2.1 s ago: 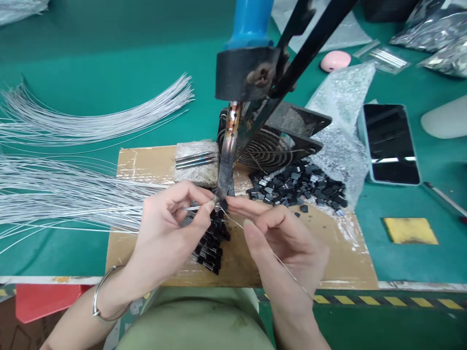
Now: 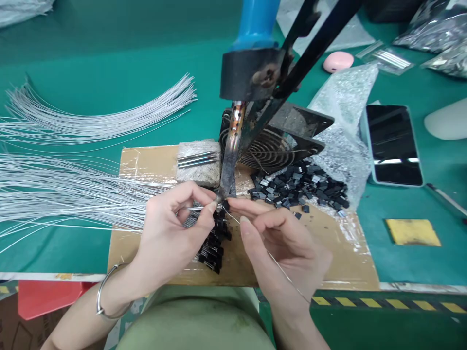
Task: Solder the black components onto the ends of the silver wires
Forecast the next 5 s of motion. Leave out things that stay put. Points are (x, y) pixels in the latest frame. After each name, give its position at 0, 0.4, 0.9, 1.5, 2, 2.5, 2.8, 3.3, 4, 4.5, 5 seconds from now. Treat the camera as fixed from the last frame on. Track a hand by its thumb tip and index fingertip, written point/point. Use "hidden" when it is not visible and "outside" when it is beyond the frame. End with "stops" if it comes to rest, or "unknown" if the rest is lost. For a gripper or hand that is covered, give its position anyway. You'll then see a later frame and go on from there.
thin solder wire: (268, 252) (268, 253) (267, 252) (267, 253) (266, 254) (336, 259) (342, 253) (340, 252) (297, 263) (262, 272) (252, 266)
pair of silver wires: (124, 227) (123, 228) (124, 228) (123, 228) (123, 229) (119, 224) (107, 228) stops
small black component: (223, 206) (223, 206) (223, 206) (223, 207) (221, 207) (218, 212) (228, 220) stops
pair of silver wires: hidden hidden hidden hidden hidden hidden hidden hidden (63, 204) (101, 237) (105, 235)
left hand: (216, 205)/(214, 212) (215, 206)/(214, 214) (215, 207)/(214, 216) (214, 208)/(214, 216) (213, 209)/(213, 217) (202, 210)/(204, 218) (175, 200)/(185, 199) (160, 128)/(167, 129) (156, 190)/(147, 207) (188, 237)/(178, 256) (212, 237)/(206, 252)
right hand: (240, 222)/(245, 238) (241, 221)/(245, 238) (239, 223)/(245, 239) (240, 221)/(246, 238) (238, 223)/(244, 239) (299, 209)/(302, 224) (311, 205)/(319, 220) (305, 205)/(314, 218) (350, 222)/(326, 231) (223, 244)/(228, 262) (224, 240)/(223, 255)

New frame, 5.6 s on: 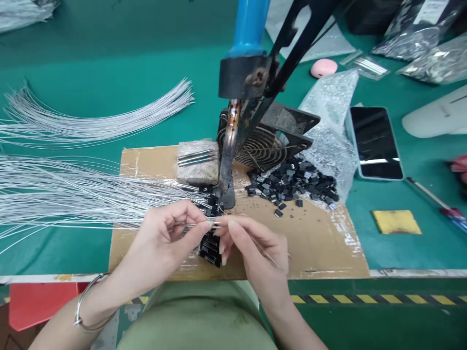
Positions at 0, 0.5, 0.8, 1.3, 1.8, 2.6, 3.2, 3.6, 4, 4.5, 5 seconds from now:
thin solder wire: (259, 245) (257, 245) (260, 242) (260, 242) (262, 240) (255, 243) (256, 242) (256, 242) (261, 241) (257, 244) (326, 258)
pair of silver wires: (117, 226) (117, 225) (118, 225) (119, 225) (119, 225) (119, 226) (119, 225) (120, 225) (120, 225) (121, 225) (139, 225)
left hand: (212, 222)/(206, 235) (209, 222)/(205, 237) (209, 222)/(206, 238) (211, 222)/(207, 238) (213, 224)/(208, 241) (211, 219)/(208, 233) (207, 220)/(206, 231) (207, 221)/(207, 233) (207, 225)/(209, 238) (207, 223)/(209, 234) (206, 219)/(209, 223)
right hand: (230, 224)/(217, 224) (222, 226)/(216, 227) (223, 227)/(218, 227) (225, 225)/(218, 226) (226, 226)/(221, 232) (225, 221)/(218, 222) (221, 223)/(216, 224) (221, 224)/(217, 225) (225, 225)/(221, 232) (227, 222)/(221, 227) (307, 215)/(279, 216)

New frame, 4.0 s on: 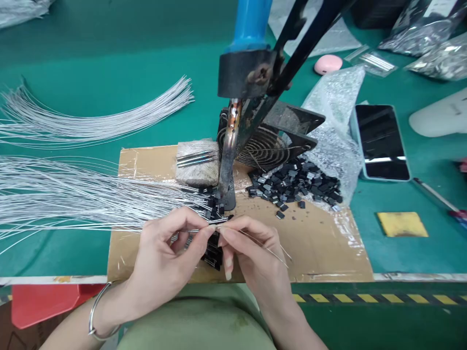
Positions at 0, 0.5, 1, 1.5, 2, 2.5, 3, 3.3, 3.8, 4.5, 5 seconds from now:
thin solder wire: (262, 246) (258, 249) (329, 263) (333, 278) (333, 272) (333, 267) (316, 254) (299, 248) (274, 247) stops
pair of silver wires: (117, 229) (118, 229) (136, 228) (138, 234) (118, 241) (120, 248) (113, 249) (114, 248) (118, 246) stops
small black component: (280, 215) (280, 215) (280, 215) (280, 215) (280, 215) (276, 217) (262, 226) (256, 224) (223, 219) (223, 218) (224, 212)
left hand: (207, 229)/(208, 241) (207, 226)/(209, 237) (205, 222)/(208, 225) (205, 219)/(208, 223) (197, 234)/(210, 235) (197, 227)/(205, 229) (202, 224)/(206, 228) (204, 220)/(205, 226) (211, 220)/(211, 229) (213, 219)/(214, 228) (214, 213)/(214, 222)
right hand: (225, 229)/(221, 235) (227, 225)/(221, 231) (310, 218)/(280, 218) (286, 233)/(282, 226) (225, 252)/(216, 233) (282, 219)/(284, 214) (267, 218)/(271, 215) (257, 217)/(257, 216) (229, 217)/(227, 213) (226, 216)/(224, 211) (258, 214)/(235, 193)

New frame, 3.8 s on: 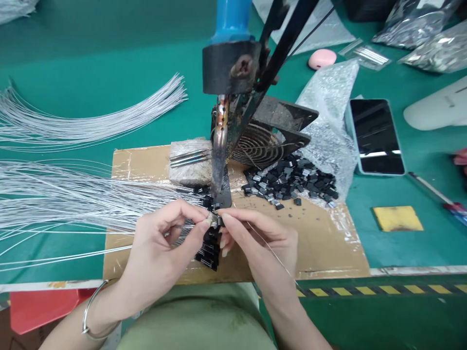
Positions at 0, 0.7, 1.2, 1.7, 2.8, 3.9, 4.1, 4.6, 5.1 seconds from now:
small black component: (216, 221) (217, 218) (217, 213) (213, 205) (213, 196) stops
left hand: (205, 221)/(206, 230) (207, 220)/(208, 229) (208, 214)/(208, 223) (208, 207)/(206, 214) (209, 198)/(209, 205) stops
right hand: (223, 217)/(221, 213) (221, 216)/(219, 212) (253, 213)/(230, 193) (251, 220)/(249, 242) (237, 213)/(243, 232) stops

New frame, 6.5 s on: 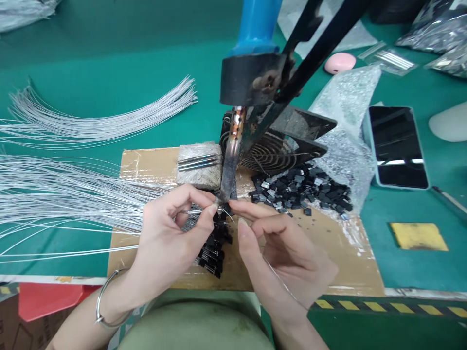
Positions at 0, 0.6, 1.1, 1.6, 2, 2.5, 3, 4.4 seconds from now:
thin solder wire: (267, 262) (267, 265) (264, 265) (262, 266) (258, 264) stops
right hand: (238, 228)/(245, 244) (237, 229)/(244, 245) (235, 228)/(240, 243) (235, 229)/(239, 242) (233, 229)/(238, 244) (234, 228)/(236, 243) (234, 225)/(235, 240) (233, 224)/(233, 235)

